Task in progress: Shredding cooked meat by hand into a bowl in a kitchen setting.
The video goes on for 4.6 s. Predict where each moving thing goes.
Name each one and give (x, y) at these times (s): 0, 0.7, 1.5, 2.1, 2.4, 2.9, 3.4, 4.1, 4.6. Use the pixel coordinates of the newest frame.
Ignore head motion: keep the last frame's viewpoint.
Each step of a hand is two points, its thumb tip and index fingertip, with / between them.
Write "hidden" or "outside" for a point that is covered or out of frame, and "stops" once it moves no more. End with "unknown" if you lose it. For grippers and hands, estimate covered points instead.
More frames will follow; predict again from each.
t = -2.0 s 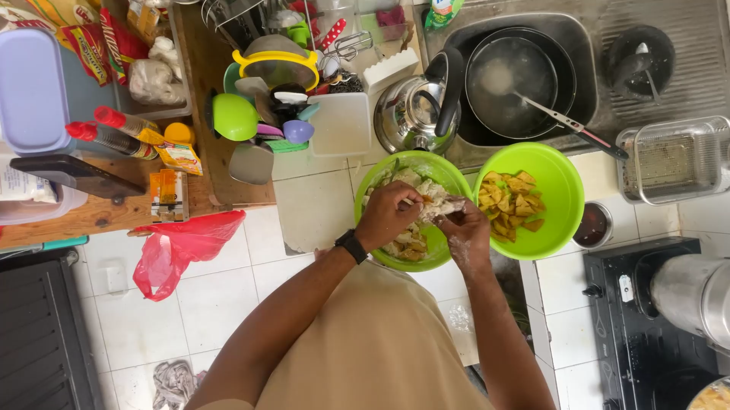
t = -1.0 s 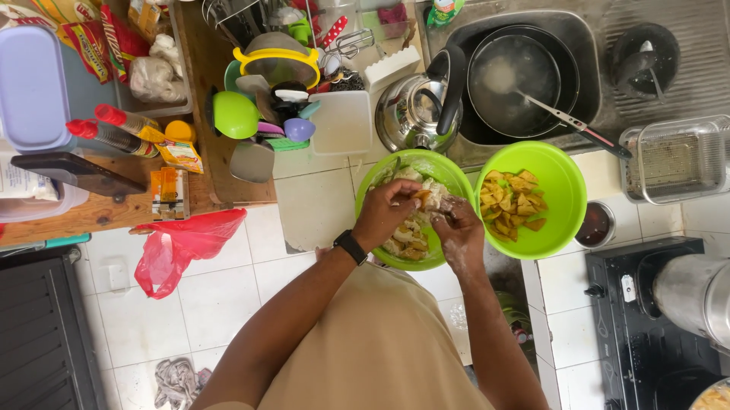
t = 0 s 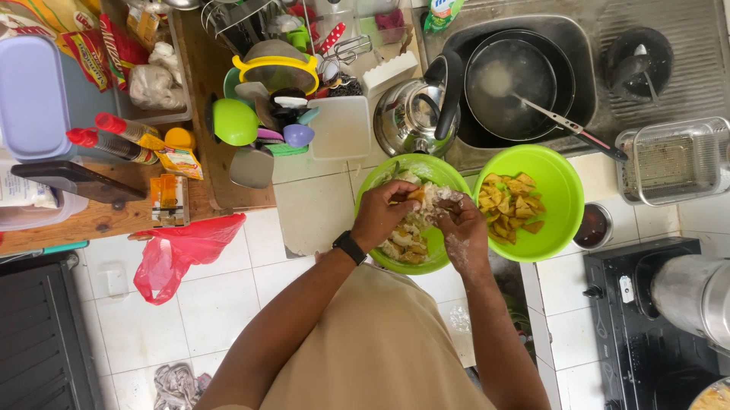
left hand: (418, 200)/(416, 187) (417, 204)/(419, 191) (419, 211)/(422, 195) (421, 219)/(425, 201) (413, 207)/(416, 190) (412, 219)/(416, 203) (396, 204)/(400, 187) (415, 208)/(416, 194) (416, 216)/(422, 196)
right hand: (437, 213)/(440, 203) (438, 216)/(439, 204) (438, 218)/(433, 221) (433, 218)/(434, 213) (421, 219)/(428, 203) (417, 215)/(426, 206) (429, 212)/(428, 202) (429, 216)/(426, 210) (426, 232)/(437, 196)

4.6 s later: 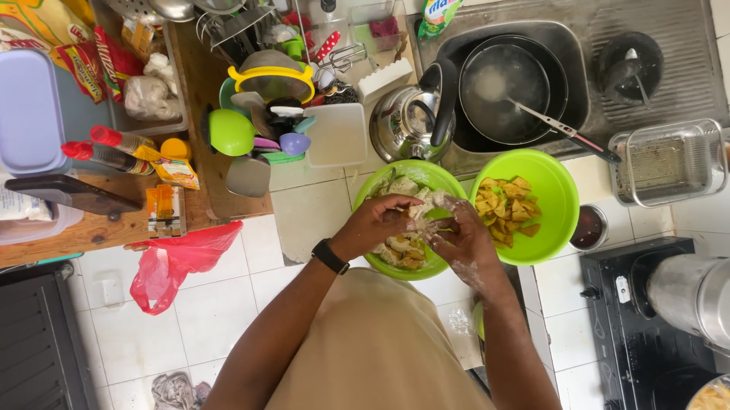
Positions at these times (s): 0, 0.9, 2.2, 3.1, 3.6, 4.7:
yellow food piece coated in white filling: (420, 207) (424, 210) (403, 192) (412, 200) (416, 204) (416, 204)
clump of sticky white meat mixture: hidden hidden hidden (446, 242) (551, 290) (547, 241)
left hand: (414, 223)/(420, 202) (422, 216)/(421, 204) (388, 194)/(398, 180) (473, 207)/(482, 200) (505, 216)/(503, 224) (509, 215)/(509, 207)
right hand: (424, 238)/(434, 202) (428, 227)/(438, 210) (406, 207)/(410, 192) (440, 251)/(438, 242) (545, 291)/(544, 280) (533, 246)/(542, 239)

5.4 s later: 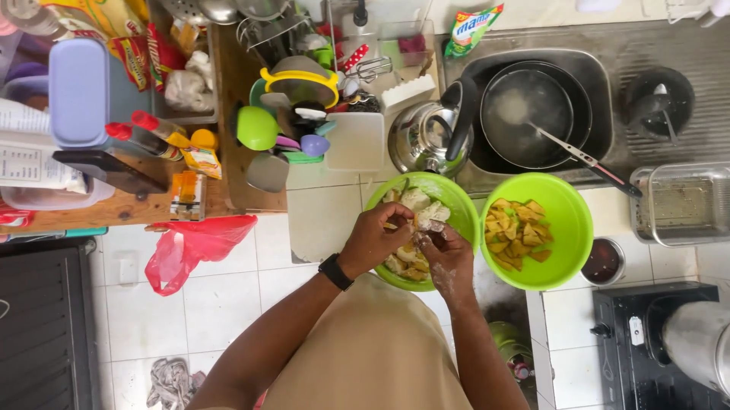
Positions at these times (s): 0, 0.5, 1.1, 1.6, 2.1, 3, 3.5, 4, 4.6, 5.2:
yellow triangular fried tofu piece: (406, 225) (401, 214) (389, 209) (389, 208) (388, 207) (379, 200) (380, 208) (377, 208) (374, 208) (365, 209)
clump of sticky white meat mixture: (430, 227) (442, 212) hidden hidden hidden hidden hidden hidden (424, 211) (408, 200)
left hand: (411, 226)/(412, 215) (402, 210)/(399, 205) (387, 209)/(383, 206) (387, 210)/(383, 208) (385, 209)/(382, 206) (373, 203)/(369, 200) (377, 213)/(374, 209) (374, 213)/(372, 208) (368, 212)/(366, 205) (362, 213)/(360, 208)
right hand: (416, 240)/(421, 226) (431, 216)/(436, 204) (430, 245)/(433, 246) (422, 239)/(426, 238) (404, 230)/(413, 229) (380, 236)/(397, 216) (433, 238)/(443, 234) (426, 249)/(451, 218) (414, 215)/(419, 205) (391, 204)/(403, 198)

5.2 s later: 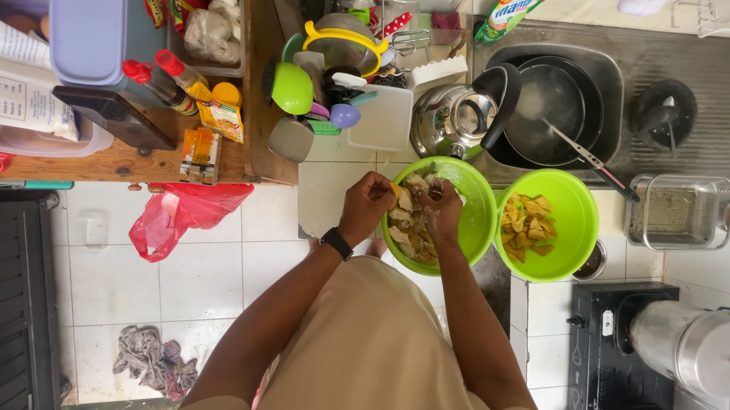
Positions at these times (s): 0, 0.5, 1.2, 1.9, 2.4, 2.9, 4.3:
clump of sticky white meat mixture: (433, 186) hidden hidden hidden (489, 184) (453, 216) hidden
right hand: (416, 188)/(428, 182) (438, 230)/(450, 234) (459, 229)/(460, 230) (449, 202)/(462, 188) (494, 183)/(496, 181) (449, 223)/(454, 213) (434, 230)/(426, 227)

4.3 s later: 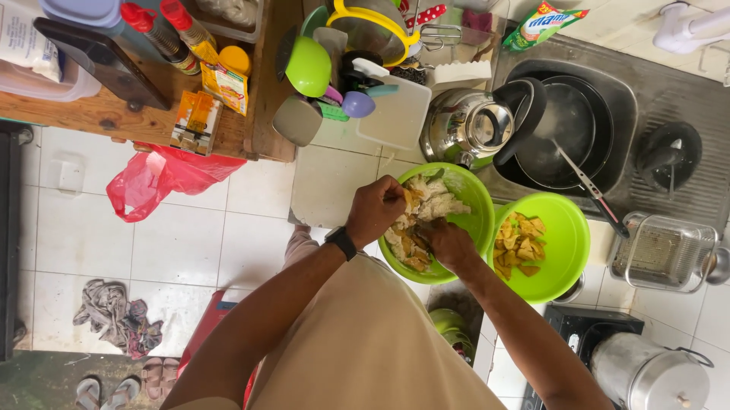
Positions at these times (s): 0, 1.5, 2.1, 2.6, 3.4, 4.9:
yellow triangular fried tofu piece: (408, 198) (409, 198) (411, 200) (409, 200) (409, 197) (453, 223)
left hand: (402, 200)/(401, 196) (402, 201)/(402, 197) (403, 205)/(403, 200) (405, 204)/(402, 198) (405, 201)/(404, 198) (455, 221)/(454, 219)
right hand: (428, 237)/(420, 233) (437, 228)/(441, 228) (455, 234)/(456, 230) (436, 237)/(442, 226) (430, 236)/(429, 226) (464, 251)/(476, 243)

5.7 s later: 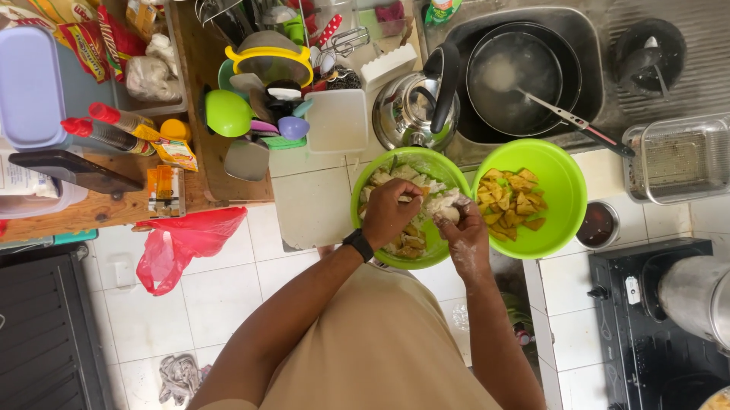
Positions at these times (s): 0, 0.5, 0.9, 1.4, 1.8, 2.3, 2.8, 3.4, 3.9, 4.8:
yellow triangular fried tofu piece: (420, 200) (431, 200) (431, 210) (430, 210) (432, 212) (427, 200) (431, 208) (427, 198) (431, 202) (443, 208)
left hand: (417, 194)/(418, 192) (417, 198)/(421, 189) (425, 210)/(427, 199) (424, 211)/(426, 201) (426, 214)/(428, 205) (419, 199)/(420, 192) (428, 211)/(430, 203) (422, 196)/(424, 188) (426, 200)/(427, 193) (444, 201)/(448, 189)

